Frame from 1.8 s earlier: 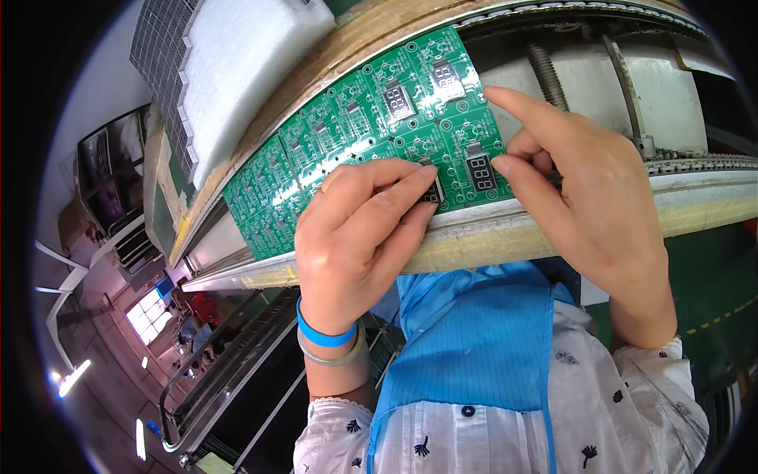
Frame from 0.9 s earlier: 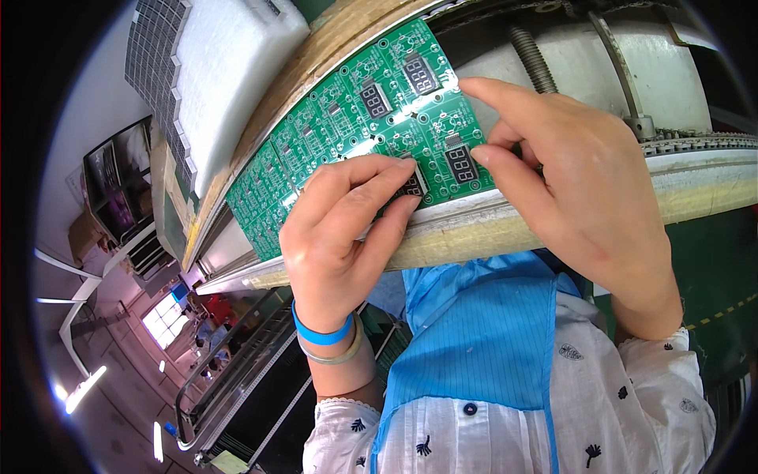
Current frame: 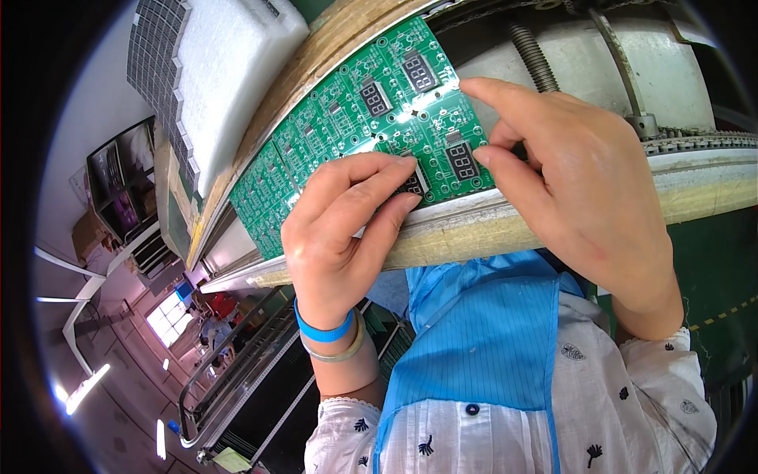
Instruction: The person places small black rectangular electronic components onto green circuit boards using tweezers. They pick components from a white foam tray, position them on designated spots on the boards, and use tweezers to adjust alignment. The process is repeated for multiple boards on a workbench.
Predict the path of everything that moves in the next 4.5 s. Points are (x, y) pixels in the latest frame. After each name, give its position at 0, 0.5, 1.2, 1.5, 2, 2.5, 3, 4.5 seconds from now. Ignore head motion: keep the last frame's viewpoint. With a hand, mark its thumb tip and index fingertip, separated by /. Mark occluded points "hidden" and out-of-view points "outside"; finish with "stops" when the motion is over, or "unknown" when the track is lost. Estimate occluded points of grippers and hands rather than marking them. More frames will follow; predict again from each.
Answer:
black tweezers: hidden hidden hidden hidden hidden (440, 52) outside hidden
left hand: (405, 199)/(410, 166) (404, 200)/(404, 167) (410, 199)/(408, 167) (417, 198)/(415, 169) (424, 195)/(420, 165) (417, 198)/(412, 163) (363, 192)/(339, 168) (202, 80)/(198, 77)
right hand: (501, 156)/(472, 91) (498, 159)/(467, 93) (464, 9)/outside outside outside outside unknown

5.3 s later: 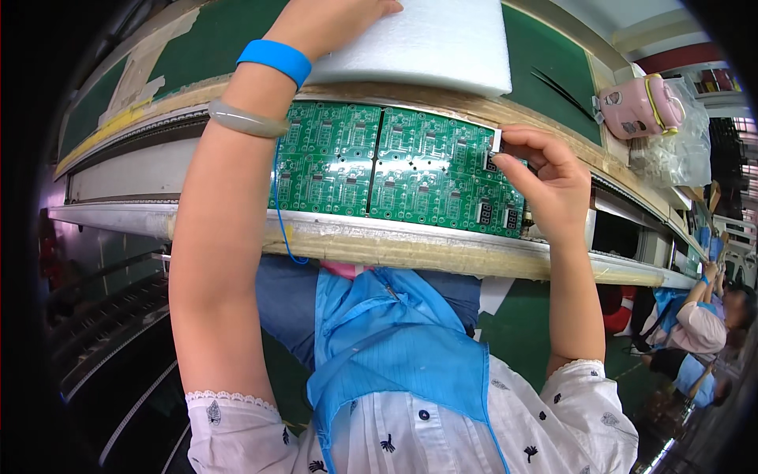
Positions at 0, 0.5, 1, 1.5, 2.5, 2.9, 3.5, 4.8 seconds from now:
black seven-segment display: (495, 143) (473, 148) (466, 153) stops
black seven-segment display: hidden hidden (422, 207) (431, 216) (449, 233) (464, 253) (487, 207) (466, 206)
left hand: (389, 5)/outside outside (414, 221)/(425, 186) (422, 236)/(428, 198) (458, 255)/(456, 192) (464, 281)/(468, 209) (439, 261)/(429, 225) (432, 249)/(419, 231)
right hand: (496, 160)/(503, 136) (476, 161)/(476, 141) (473, 169)/(472, 151) (471, 168)/(472, 150) (461, 237)/(453, 211) (478, 272)/(474, 244) (492, 222)/(495, 202) (472, 221)/(471, 207)

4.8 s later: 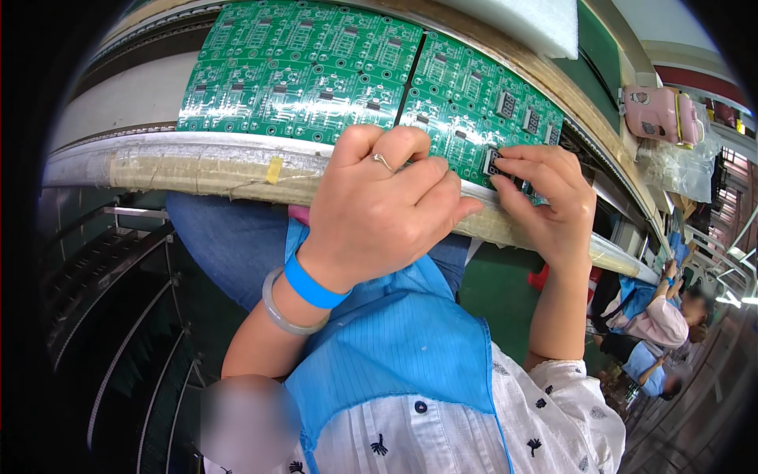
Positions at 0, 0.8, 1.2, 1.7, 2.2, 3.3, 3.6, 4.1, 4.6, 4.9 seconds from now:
black seven-segment display: hidden hidden hidden hidden hidden outside (513, 16) (490, 189) (480, 90) (480, 90)
left hand: (456, 207)/(448, 184) (460, 175)/(482, 158) (452, 172)/(474, 162) (444, 169)/(475, 162) (440, 176)/(464, 159) (449, 70)/(484, 5) (453, 24)/(468, 18) (467, 184)/(466, 149) (439, 182)/(421, 168) (444, 181)/(421, 169)
right hand: (497, 181)/(503, 166) (543, 179)/(554, 147) (537, 189)/(552, 151) (541, 191)/(556, 152) (545, 189)/(557, 158) outside (506, 47)/(521, 12) (493, 206)/(504, 176) (486, 111)/(490, 92) (488, 111)/(488, 91)

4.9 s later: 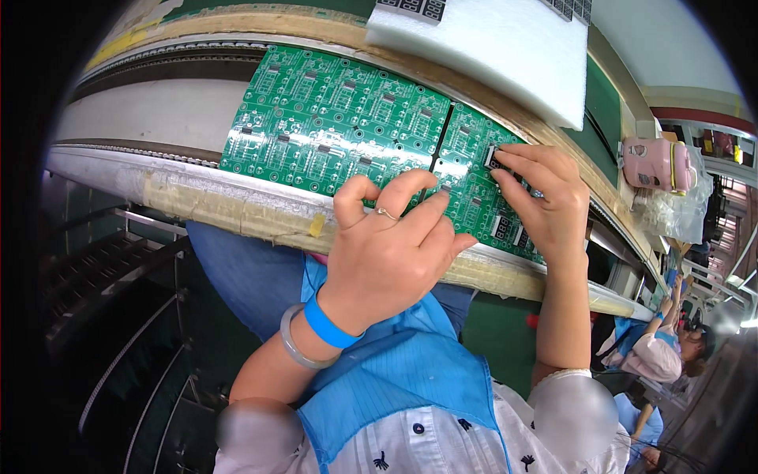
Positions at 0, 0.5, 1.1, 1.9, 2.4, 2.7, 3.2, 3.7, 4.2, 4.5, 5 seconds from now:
black seven-segment display: hidden hidden hidden (500, 101) (512, 219) (477, 213) (476, 214) (476, 215) (473, 215) (468, 213) (455, 214)
left hand: (458, 241)/(440, 230) (460, 242)/(441, 230) (411, 94)/(429, 62) (486, 106)/(503, 97) (489, 225)/(493, 212) (446, 246)/(427, 231) (458, 268)/(422, 237) (460, 271)/(423, 237) (445, 248)/(429, 231) (453, 228)/(466, 214) (430, 225)/(450, 214)
right hand: (499, 176)/(501, 158) (496, 177)/(500, 159) (449, 25)/(449, 2) (483, 122)/(505, 88) (506, 241)/(522, 217) (482, 230)/(485, 213) (481, 231)/(485, 214) (479, 230)/(483, 214) (493, 229)/(506, 214) (565, 223)/(573, 201) (542, 233)/(555, 201)

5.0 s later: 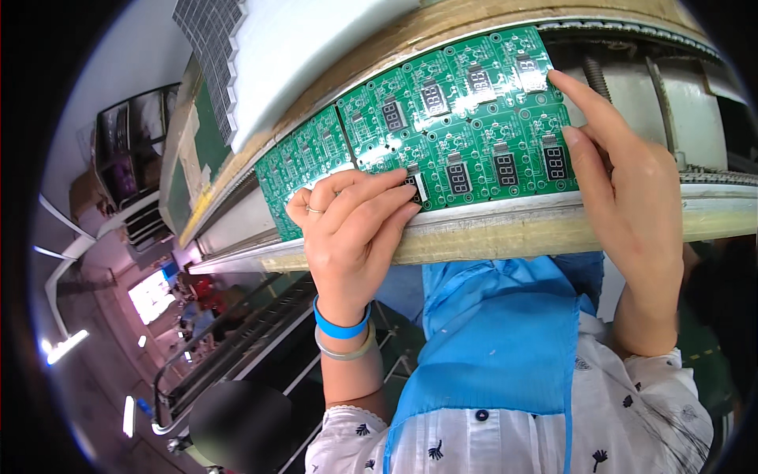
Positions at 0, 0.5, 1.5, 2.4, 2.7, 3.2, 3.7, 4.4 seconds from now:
black seven-segment display: hidden hidden (226, 102) (205, 124) (282, 178) (371, 120) (383, 113) (383, 117)
left hand: (408, 208)/(405, 193) (405, 209)/(410, 193) (261, 120)/(243, 113) (235, 131)/(226, 124) (272, 178)/(283, 136) (414, 227)/(391, 206) (431, 230)/(399, 208) (424, 228)/(398, 212)
right hand: (579, 130)/(556, 72) (574, 134)/(550, 82) (245, 96)/(236, 85) (226, 115)/(206, 112) (308, 181)/(270, 177) (393, 128)/(373, 113) (406, 120)/(386, 108) (403, 120)/(379, 98)

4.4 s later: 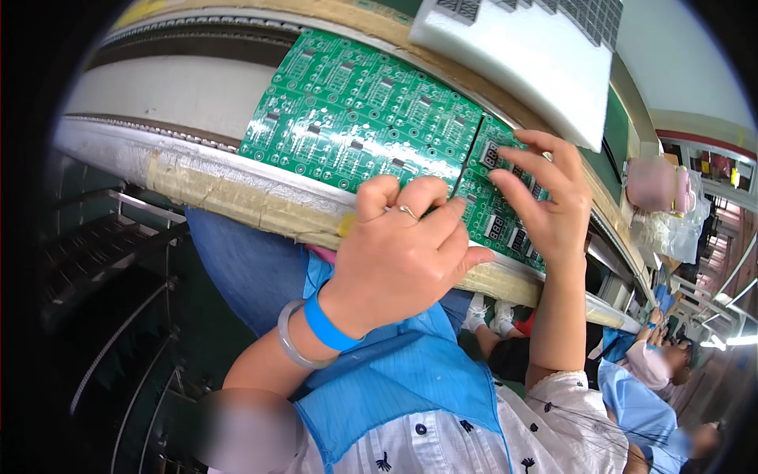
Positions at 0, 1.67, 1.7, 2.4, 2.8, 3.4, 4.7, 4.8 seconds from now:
black seven-segment display: hidden hidden hidden (457, 10) (448, 13) outside (484, 210) (477, 211)
left hand: (470, 258)/(456, 232) (454, 154)/(472, 144) (455, 155)/(472, 143) (405, 19)/outside (427, 27)/outside (432, 24)/outside (440, 251)/(441, 223) (439, 260)/(443, 227)
right hand: (503, 174)/(515, 151) (556, 229)/(561, 207) (556, 229)/(560, 209) (478, 30)/(482, 4) (456, 39)/(456, 13) (516, 3)/outside (489, 229)/(494, 208) (485, 230)/(486, 211)

